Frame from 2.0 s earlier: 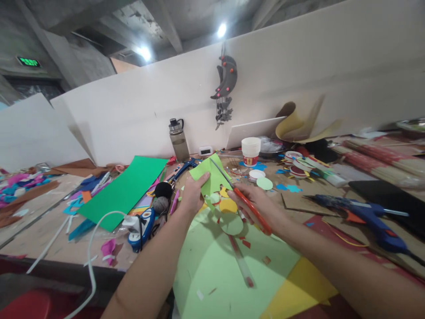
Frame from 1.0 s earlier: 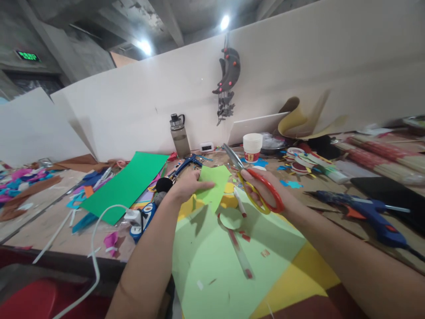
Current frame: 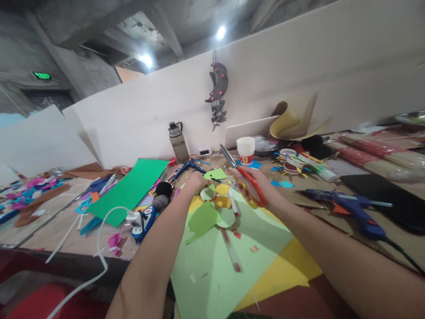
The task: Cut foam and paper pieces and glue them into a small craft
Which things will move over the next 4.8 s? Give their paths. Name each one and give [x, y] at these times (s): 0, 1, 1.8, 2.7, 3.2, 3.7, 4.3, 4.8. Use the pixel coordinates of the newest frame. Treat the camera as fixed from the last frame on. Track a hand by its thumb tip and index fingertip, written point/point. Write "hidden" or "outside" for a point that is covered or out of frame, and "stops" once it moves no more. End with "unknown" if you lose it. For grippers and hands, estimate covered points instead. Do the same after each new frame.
red-handled scissors: [243, 175] [241, 174] [238, 179] [248, 172] [238, 181] [245, 170] [231, 193] [230, 193]
narrow light green paper strip: [209, 179] [207, 172] [215, 175] [222, 166] [217, 175] [213, 178] [189, 165] [192, 167]
left hand: [213, 182]/[204, 181] [212, 173]/[205, 175] [217, 174]/[212, 178] [208, 169]/[207, 173] [223, 182]/[227, 181] [217, 177]/[213, 181] [192, 161]/[188, 167] [195, 162]/[191, 169]
right hand: [228, 170]/[236, 178] [225, 176]/[233, 169] [224, 186]/[228, 176] [231, 176]/[237, 169] [229, 190]/[226, 177] [230, 172]/[233, 166] [219, 198]/[231, 201] [217, 197]/[230, 203]

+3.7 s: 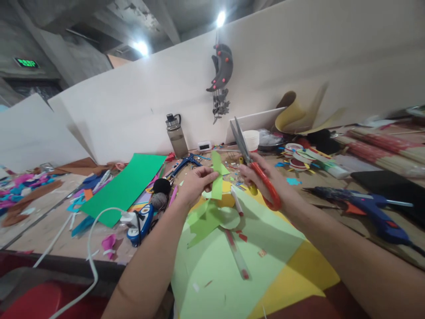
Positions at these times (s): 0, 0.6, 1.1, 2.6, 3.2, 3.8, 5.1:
red-handled scissors: [253, 167] [236, 192] stops
narrow light green paper strip: [216, 175] [191, 161] [194, 162] [195, 164] [199, 165] [202, 167] [210, 172]
left hand: [221, 174]/[216, 178] [192, 156]/[188, 163] [196, 158]/[191, 165] [194, 158]/[191, 166] [198, 160]/[195, 167] [201, 161]/[199, 168] [207, 163]/[204, 171]
right hand: [236, 168]/[239, 162] [223, 197]/[236, 200] [220, 197]/[235, 202] [220, 197]/[230, 200] stops

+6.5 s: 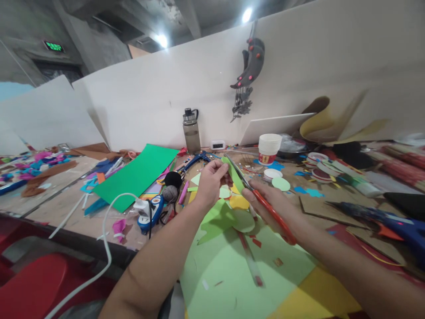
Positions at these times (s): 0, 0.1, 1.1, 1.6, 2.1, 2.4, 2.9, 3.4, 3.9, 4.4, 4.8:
red-handled scissors: [254, 192] [255, 192] [263, 183] [260, 182] [261, 180] [269, 177] [271, 175] [272, 171] [260, 185] [258, 187] [257, 187]
narrow light green paper strip: [233, 175] [233, 175] [229, 175] [226, 178] [226, 171] [230, 168] [236, 175] [245, 176] [226, 174] [240, 184] [241, 184]
left hand: [233, 163]/[224, 170] [233, 162]/[224, 170] [229, 166]/[223, 167] [232, 167]/[224, 168] [223, 158]/[216, 160] [224, 158]/[215, 161] [227, 159]/[222, 152] [245, 172]/[242, 178] [233, 161]/[226, 163] [243, 169]/[231, 171] [245, 171]/[231, 172]
right hand: [241, 193]/[254, 200] [241, 193]/[254, 201] [245, 181]/[252, 184] [244, 182]/[250, 184] [243, 183]/[248, 178] [247, 182]/[253, 170] [255, 183]/[254, 169] [255, 177]/[255, 159] [245, 183]/[248, 183] [243, 185]/[247, 189] [241, 186]/[247, 189]

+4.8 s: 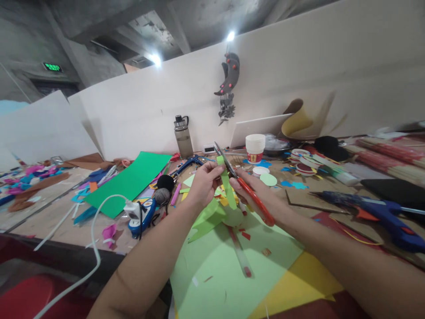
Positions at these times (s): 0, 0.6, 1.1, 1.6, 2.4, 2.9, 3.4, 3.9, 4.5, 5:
red-handled scissors: [241, 182] [240, 182] [240, 182] [241, 181] [244, 180] [249, 175] [245, 178] [240, 181] [238, 185] [236, 189]
narrow light green paper strip: [226, 180] [226, 181] [224, 181] [215, 178] [210, 171] [213, 158] [206, 163] [203, 161] [199, 156] [197, 152]
left hand: [228, 166]/[217, 169] [228, 165]/[217, 170] [228, 166]/[218, 168] [225, 164]/[217, 167] [213, 158]/[215, 159] [226, 168]/[221, 153] [217, 159]/[221, 162] [213, 158]/[217, 160] [208, 157]/[206, 160] [205, 154]/[202, 159]
right hand: [226, 181]/[233, 185] [226, 183]/[234, 186] [227, 183]/[231, 184] [227, 181]/[234, 185] [229, 178]/[238, 183] [233, 170]/[240, 177] unknown

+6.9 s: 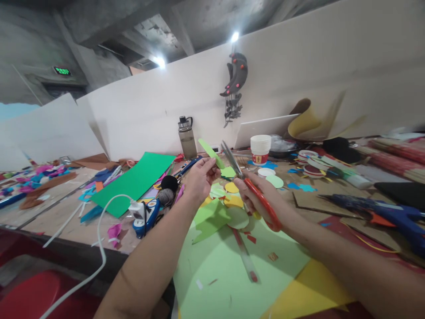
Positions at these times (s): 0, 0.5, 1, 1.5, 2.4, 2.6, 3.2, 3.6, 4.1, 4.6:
red-handled scissors: hidden [252, 176] [253, 185] [254, 185] [254, 186] [254, 186] [259, 176] [243, 184] stops
narrow light green paper strip: [211, 153] [218, 154] [216, 159] [216, 160] [216, 164] [211, 174] [218, 177] [218, 164] stops
left hand: [218, 158]/[214, 162] [221, 163]/[217, 165] [214, 168]/[215, 169] [215, 170]/[211, 171] [215, 173]/[210, 172] [214, 172]/[210, 172] [221, 171]/[214, 173] [219, 162]/[214, 165] stops

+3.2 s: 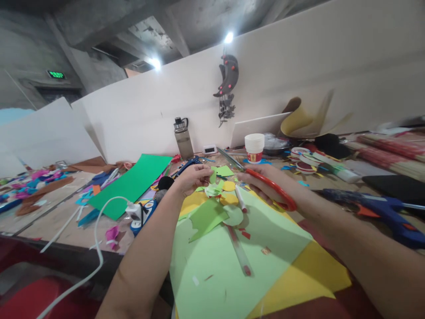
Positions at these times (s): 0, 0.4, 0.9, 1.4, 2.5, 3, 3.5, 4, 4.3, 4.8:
red-handled scissors: [251, 175] [236, 183] [237, 182] [237, 184] [238, 180] [250, 164] [249, 168] [248, 171] [247, 173] [238, 182]
narrow light green paper strip: [212, 176] [213, 164] [212, 165] [213, 166] [214, 165] [232, 181] [234, 180] [224, 169] [217, 163] [215, 166]
left hand: [215, 170]/[209, 173] [213, 162]/[208, 165] [211, 161]/[208, 165] [212, 161]/[208, 165] [215, 162]/[209, 167] [234, 178]/[229, 176] [233, 175]/[231, 177] [235, 182]/[231, 183] [220, 163]/[214, 167] [216, 165]/[212, 167]
right hand: [232, 177]/[248, 183] [225, 189]/[231, 184] [224, 187]/[236, 190] [223, 188]/[238, 191] [224, 183]/[233, 186] [234, 174]/[237, 153] [233, 177]/[231, 159] unknown

